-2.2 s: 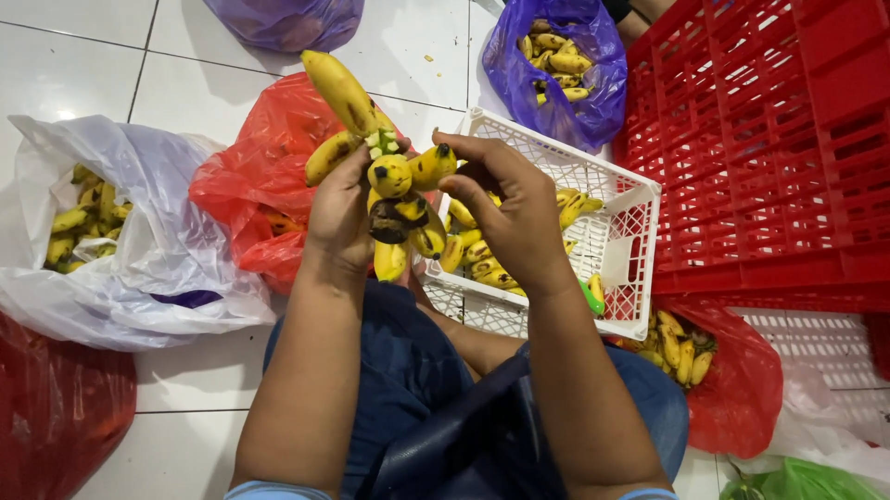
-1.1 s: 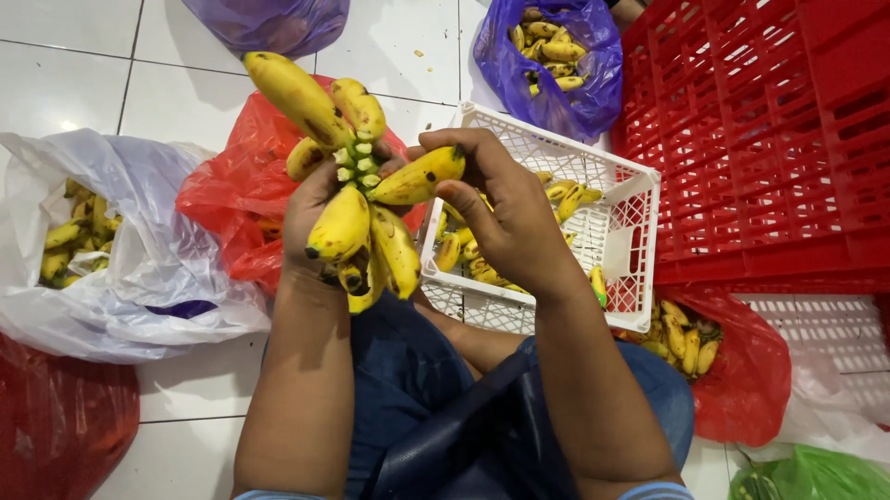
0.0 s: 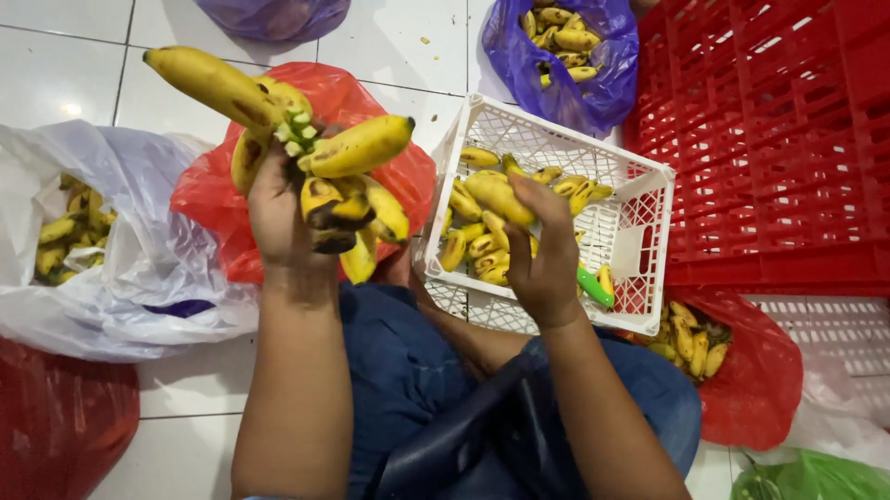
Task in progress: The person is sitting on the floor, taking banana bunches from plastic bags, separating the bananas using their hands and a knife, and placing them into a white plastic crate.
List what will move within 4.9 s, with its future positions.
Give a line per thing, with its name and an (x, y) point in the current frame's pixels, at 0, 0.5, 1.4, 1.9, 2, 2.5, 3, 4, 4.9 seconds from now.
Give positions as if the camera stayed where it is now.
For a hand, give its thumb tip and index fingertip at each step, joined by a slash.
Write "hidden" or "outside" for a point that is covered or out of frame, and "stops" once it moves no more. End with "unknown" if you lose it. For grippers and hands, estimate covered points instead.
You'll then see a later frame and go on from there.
small banana bunch with dark stalk: (299, 150) (341, 152) (303, 130) (320, 139) (321, 138) (327, 139) (319, 136) (283, 133) (293, 143)
small yellow banana: (359, 146) (406, 168) (494, 215) hidden hidden hidden hidden hidden hidden
small yellow banana: (384, 210) (408, 227) (377, 200) (398, 195) (399, 194) (401, 191) (402, 197) hidden hidden
green-handled knife: (590, 283) (590, 283) (590, 283) (590, 283) (590, 283) (590, 283) (590, 283) (532, 246) (554, 257)
left hand: (287, 128)/(324, 128) (319, 138)/(350, 128) (276, 128)/(295, 100) (295, 141)/(317, 110) (299, 138)/(324, 109) (304, 138)/(332, 111) (301, 140)/(324, 114) (288, 129)/(286, 118) (313, 135)/(317, 131)
right hand: (509, 226)/(516, 186) (472, 184)/(449, 124) (497, 213)/(513, 176) (408, 203)/(406, 176) (411, 203)/(407, 179) (413, 205)/(409, 182) (404, 213)/(413, 187) (545, 247)/(545, 232) (571, 269)/(564, 270)

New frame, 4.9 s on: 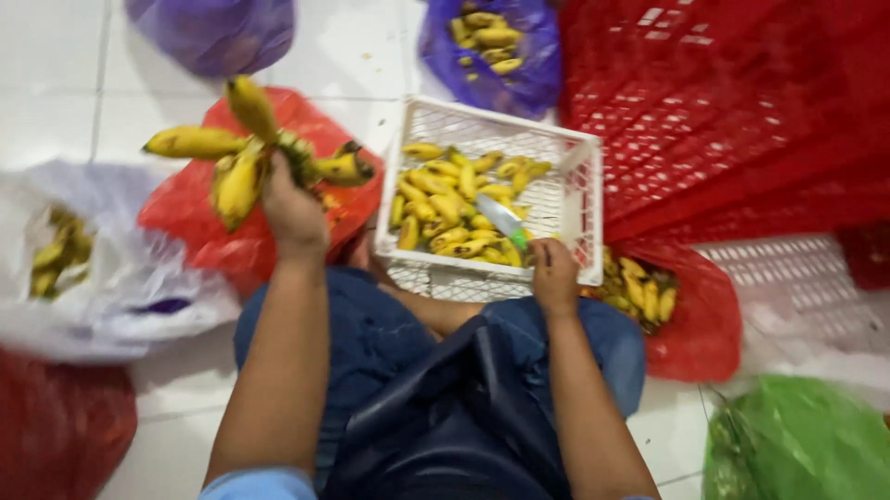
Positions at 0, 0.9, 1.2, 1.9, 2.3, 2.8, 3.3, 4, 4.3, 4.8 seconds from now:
small banana bunch with dark stalk: (260, 150) (635, 277) (645, 303) (623, 315) (636, 317) (630, 307) (630, 307) (644, 359) (636, 369) (650, 355)
red plastic bag of bananas: (672, 308) (672, 308) (668, 306) (661, 311) (656, 316) (666, 322) (642, 306) (660, 366) (657, 372) (667, 359)
left hand: (275, 140)/(282, 140) (715, 308)/(686, 309) (713, 314)/(703, 312) (661, 332)/(644, 324) (687, 330)/(660, 323) (660, 321)/(634, 313) (664, 330)/(645, 317) (690, 393)/(669, 377) (637, 406)/(635, 398) (670, 426)/(657, 416)
right hand: (536, 244)/(530, 246) (719, 371)/(718, 371) (678, 362)/(702, 357) (730, 400)/(729, 397) (711, 422)/(712, 416) (752, 421)/(767, 410) (749, 373)/(753, 376) (846, 484)/(837, 476) (827, 490)/(833, 492) (760, 382)/(768, 380)

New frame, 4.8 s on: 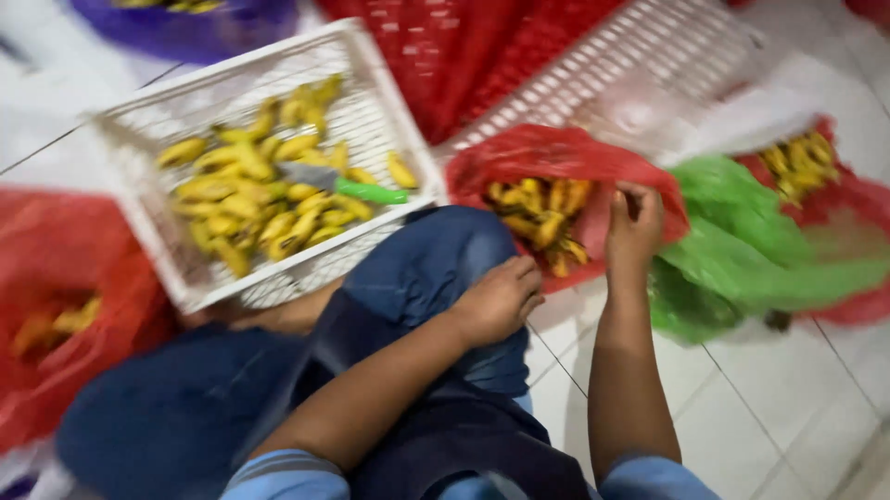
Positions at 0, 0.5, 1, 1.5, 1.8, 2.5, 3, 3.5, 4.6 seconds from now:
red plastic bag of bananas: (559, 199) (529, 190) stops
red plastic bag of bananas: (72, 312) (72, 312) (72, 312) (72, 312) (72, 312) (72, 312) (72, 312) (72, 312) (61, 295)
small yellow banana: hidden hidden hidden outside outside (45, 367) (507, 192) hidden hidden
left hand: (544, 300)/(532, 297) (36, 335)/(44, 325) (22, 366)/(11, 362) outside outside (12, 405)/outside (87, 349)/(67, 315) (104, 333)/(93, 311) outside
right hand: (613, 195)/(618, 188) (390, 215)/(393, 226) (306, 268)/(295, 269) (285, 294)/(280, 295) (272, 298)/(268, 300) (100, 390)/(81, 318) (511, 208)/(515, 188) (582, 190)/(595, 172) (93, 354)/(62, 355)

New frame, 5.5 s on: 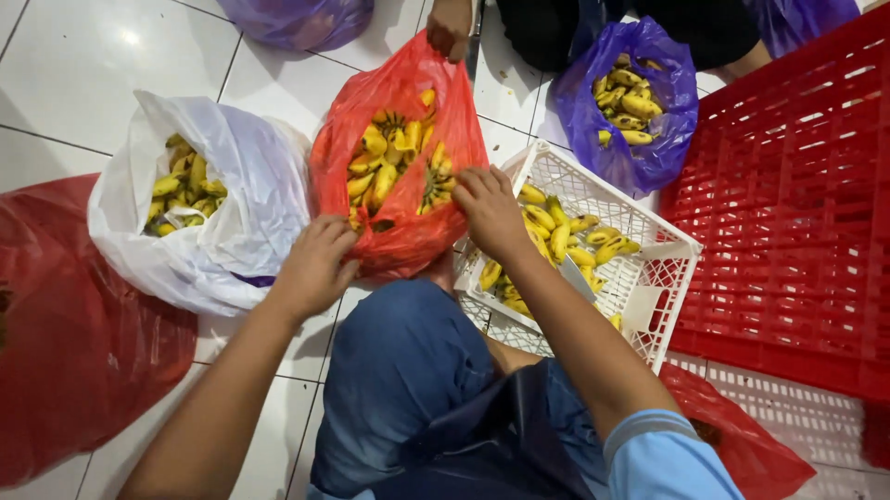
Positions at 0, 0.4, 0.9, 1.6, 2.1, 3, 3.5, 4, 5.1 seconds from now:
red plastic bag of bananas: (398, 160) (412, 156) (406, 159) (391, 154) (385, 149) stops
large spotted banana bunch: (389, 174) (389, 174) (389, 174) (430, 198) (450, 183) (460, 182) (478, 184) (699, 416) outside
left hand: (356, 266)/(355, 246) (381, 279)/(385, 271) (382, 285)/(387, 273) (443, 182)/(427, 180) (455, 188)/(432, 176) (423, 213)/(409, 190) (424, 214)/(400, 203) (523, 340)/(498, 298) outside
right hand: (458, 201)/(458, 198) (495, 224)/(497, 212) (484, 262)/(475, 251) (490, 262)/(474, 256) (487, 259)/(474, 255) (500, 210)/(502, 182) (490, 257)/(496, 217) (602, 288)/(563, 260) outside

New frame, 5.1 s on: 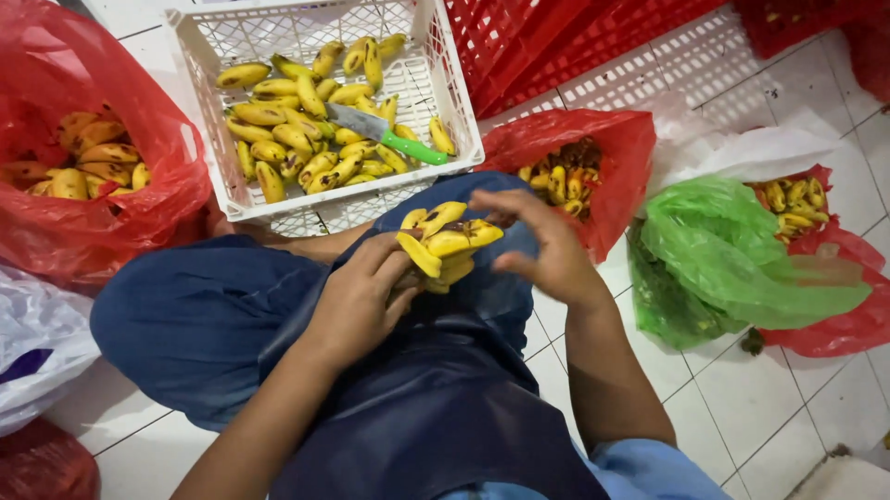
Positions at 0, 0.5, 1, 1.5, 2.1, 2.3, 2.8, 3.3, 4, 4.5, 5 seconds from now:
large spotted banana bunch: (442, 243) (457, 243) (453, 242) (453, 241) (447, 249) (448, 252) (443, 251) (443, 250) (447, 251) (442, 251) (404, 224)
small yellow banana: hidden (474, 254) (570, 196) hidden hidden hidden hidden hidden hidden hidden hidden
small bruised banana: hidden hidden hidden (476, 232) (476, 250) (479, 257) (524, 210) (523, 196) (594, 172) (597, 171) hidden
left hand: (417, 292)/(416, 263) (438, 282)/(432, 257) (428, 272)/(431, 244) (419, 278)/(428, 257) (422, 284)/(434, 255) (426, 286)/(435, 255) (422, 284)/(423, 252) (411, 281)/(406, 247) (421, 281)/(414, 245) (425, 282)/(410, 251) (377, 260)/(357, 237)
right hand: (488, 278)/(475, 195) (468, 276)/(476, 239) (559, 209)/(576, 179) (479, 252)/(469, 216) (471, 270)/(467, 236) (472, 272)/(455, 242) (528, 199)/(503, 174) (531, 193)/(511, 159) (596, 171)/(606, 152) (605, 167)/(610, 153) (610, 150)/(595, 158)

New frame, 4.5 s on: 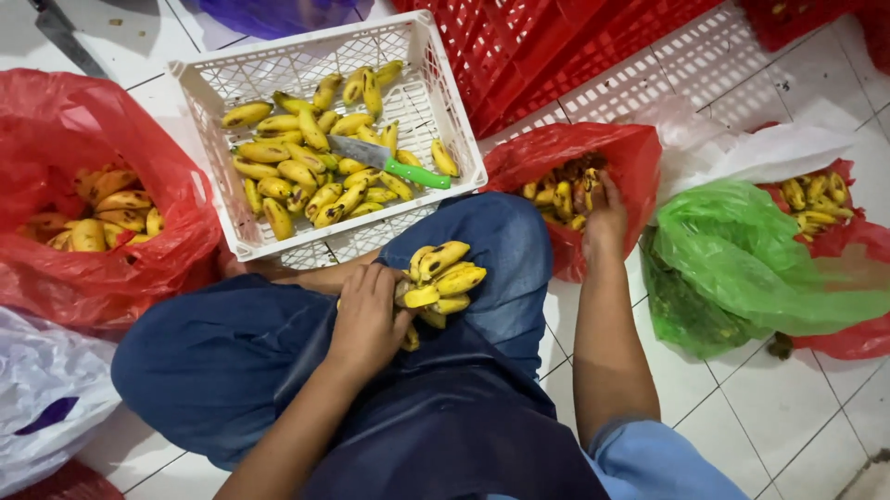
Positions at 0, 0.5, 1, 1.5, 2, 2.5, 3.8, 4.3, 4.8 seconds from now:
large spotted banana bunch: (437, 282) (395, 259) (361, 264) (320, 282) (311, 275) (324, 281) (298, 308) (258, 318) (244, 321)
small cluster of yellow bananas: hidden hidden hidden (355, 277) (342, 274) (357, 272) (397, 258) (370, 188) (395, 167)
left hand: (421, 313)/(405, 283) (370, 296)/(349, 276) (337, 317)/(317, 296) (306, 324)/(287, 307) (298, 307)/(279, 289) (314, 317)/(291, 295) (280, 330)/(256, 296) (233, 341)/(198, 302) (226, 347)/(189, 315)
right hand: (600, 187)/(605, 172) (601, 173)/(587, 181) (393, 300)/(377, 181) (349, 327)/(335, 239) (325, 312)/(311, 253) (347, 304)/(334, 242) (407, 240)/(386, 216) (383, 165)/(372, 163) (388, 185)/(394, 164)

